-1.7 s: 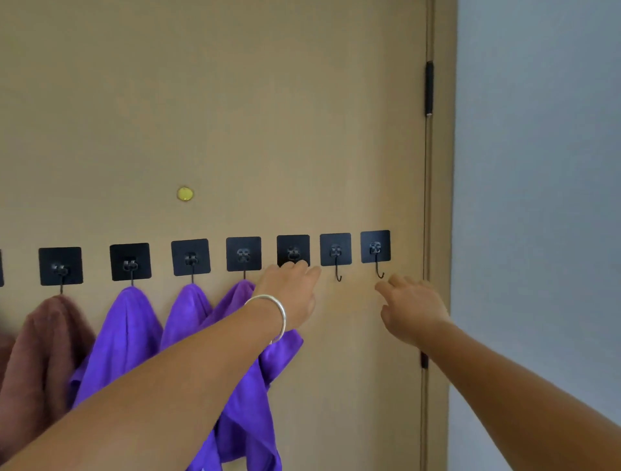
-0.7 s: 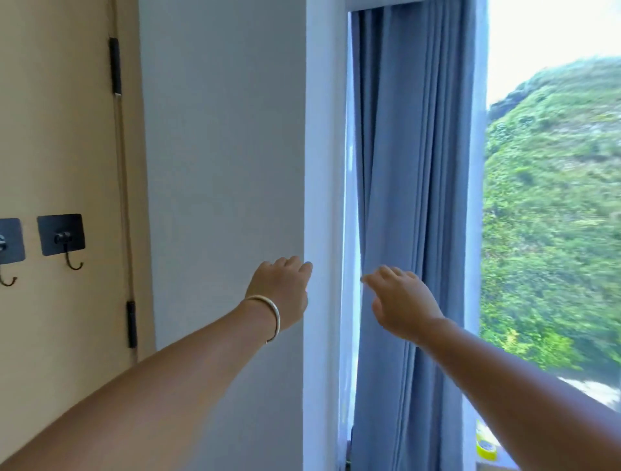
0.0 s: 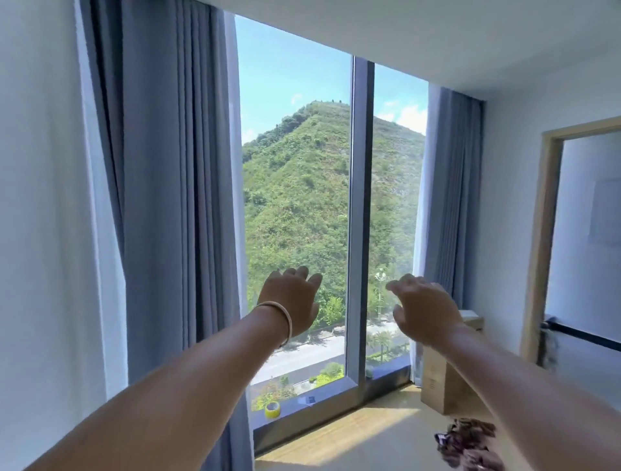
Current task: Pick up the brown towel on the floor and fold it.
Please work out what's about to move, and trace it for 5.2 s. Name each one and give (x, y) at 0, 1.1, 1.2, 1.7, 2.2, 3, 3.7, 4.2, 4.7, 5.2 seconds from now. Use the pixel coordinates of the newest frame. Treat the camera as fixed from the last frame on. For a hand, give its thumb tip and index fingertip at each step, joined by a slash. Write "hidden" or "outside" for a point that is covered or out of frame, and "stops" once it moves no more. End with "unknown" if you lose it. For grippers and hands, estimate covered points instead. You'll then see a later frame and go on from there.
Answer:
left hand: (320, 299)/(318, 271) outside outside outside outside outside outside outside (584, 289)/(573, 280) (507, 311)/(497, 305)
right hand: (399, 304)/(388, 288) outside outside outside outside outside outside outside (619, 290)/(606, 281) (538, 308)/(526, 302)

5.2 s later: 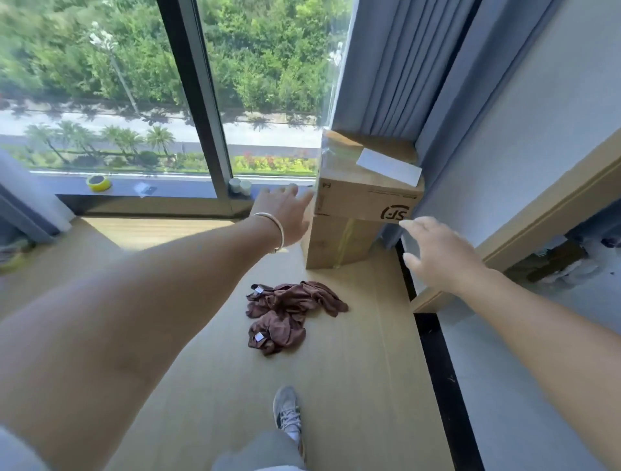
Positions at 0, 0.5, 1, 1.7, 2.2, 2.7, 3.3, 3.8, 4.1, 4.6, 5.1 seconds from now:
brown towel with white tag: (277, 331) (277, 331) (277, 331) (268, 337) (258, 338) (216, 323) (148, 319) (162, 341) (187, 369) (155, 399) (58, 430)
left hand: (310, 216)/(310, 188) (277, 266)/(274, 251) (259, 334)/(251, 326) (259, 340)/(253, 346) (243, 337)/(246, 335) (204, 306)/(198, 314) (105, 339)/(104, 339) (127, 376)/(126, 363) (138, 420)/(146, 412) outside outside
right hand: (408, 250)/(403, 217) (339, 271)/(332, 255) (310, 318)/(301, 307) (267, 333)/(259, 327) (255, 334)/(249, 331) (206, 309)/(204, 311) (123, 298)/(115, 309) (162, 291)/(144, 308) (189, 325)/(190, 332) (135, 335)/(125, 356) (72, 319)/(47, 340)

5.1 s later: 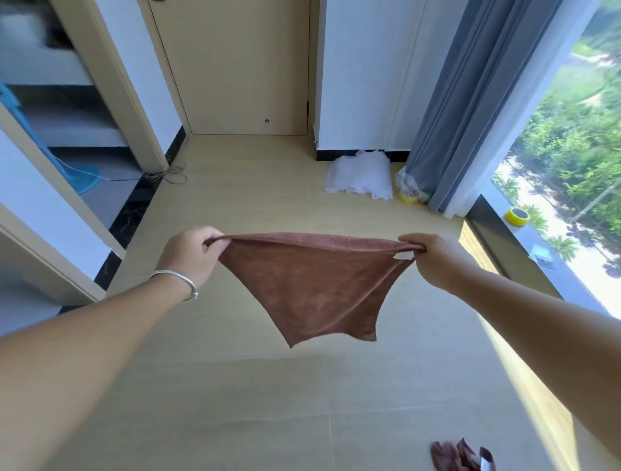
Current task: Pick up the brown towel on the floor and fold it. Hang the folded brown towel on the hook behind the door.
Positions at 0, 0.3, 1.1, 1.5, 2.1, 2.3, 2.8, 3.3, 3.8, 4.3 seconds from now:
brown towel with white tag: (318, 284) (313, 338) outside outside outside outside outside (332, 427) (383, 373) (518, 166)
left hand: (223, 238)/(224, 244) (226, 345)/(226, 352) outside (287, 423)/(287, 417) outside outside outside (270, 409)/(264, 410) (232, 315)/(201, 336) unknown
right hand: (426, 249)/(396, 238) (407, 350)/(387, 351) outside (392, 449)/(394, 446) outside outside outside (428, 415)/(412, 394) (525, 291)/(487, 269) outside

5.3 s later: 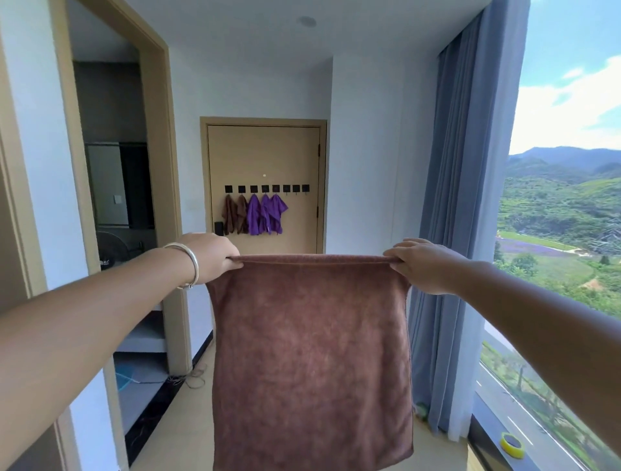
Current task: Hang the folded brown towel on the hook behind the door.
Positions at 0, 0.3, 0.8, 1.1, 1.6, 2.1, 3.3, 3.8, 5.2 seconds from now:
brown towel with white tag: (312, 361) (273, 302) (250, 274) (256, 274) (277, 244) (269, 240) (265, 223) (271, 220) (284, 206)
left hand: (242, 258)/(224, 272) (220, 234)/(202, 244) (210, 228)/(196, 237) (218, 228)/(207, 236) (242, 220)/(234, 225) (242, 212)/(236, 216) (246, 204)/(243, 208) (256, 206)/(251, 209) (279, 199)/(282, 195)
right hand: (390, 258)/(382, 256) (342, 232)/(338, 233) (306, 226)/(304, 230) (300, 228)/(300, 232) (308, 217)/(307, 220) (300, 210)/(300, 214) (289, 205)/(287, 209) (293, 206)/(292, 210) (301, 195)/(294, 192)

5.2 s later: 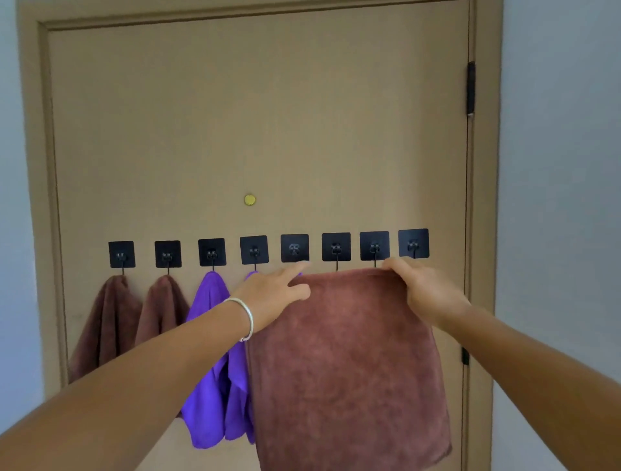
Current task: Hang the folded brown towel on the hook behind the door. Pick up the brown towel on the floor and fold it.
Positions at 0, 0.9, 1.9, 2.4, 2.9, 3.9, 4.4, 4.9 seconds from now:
brown towel with white tag: (347, 371) (334, 333) (339, 356) (339, 356) hidden hidden hidden hidden
left hand: (311, 308)/(325, 285) (307, 284)/(321, 268) (375, 273)/(378, 259) (449, 318)/(457, 277) outside unknown
right hand: (419, 284)/(383, 267) (367, 283)/(361, 269) (433, 301)/(431, 285) (541, 351)/(549, 309) unknown

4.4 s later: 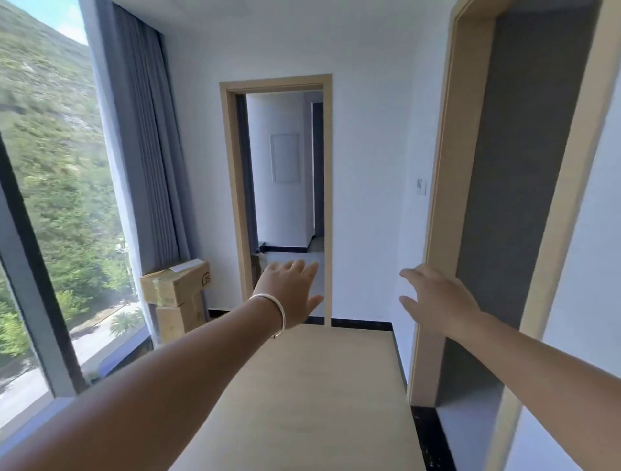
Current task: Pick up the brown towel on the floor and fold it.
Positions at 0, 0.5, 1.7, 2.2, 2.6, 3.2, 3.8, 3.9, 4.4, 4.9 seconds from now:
left hand: (323, 292)/(316, 258) (310, 239)/(307, 217) (342, 211)/(338, 199) (341, 199)/(338, 189) (329, 197)/(327, 189) (296, 198)/(291, 191) (252, 212)/(244, 205) (242, 213)/(234, 207) (204, 232)/(194, 228) (199, 284)/(187, 286)
right hand: (402, 291)/(401, 267) (371, 244)/(375, 224) (376, 211)/(379, 200) (368, 199)/(371, 189) (353, 197)/(355, 188) (318, 195)/(317, 190) (268, 206)/(264, 200) (258, 207)/(252, 201) (219, 225)/(212, 221) (208, 274)/(198, 274)

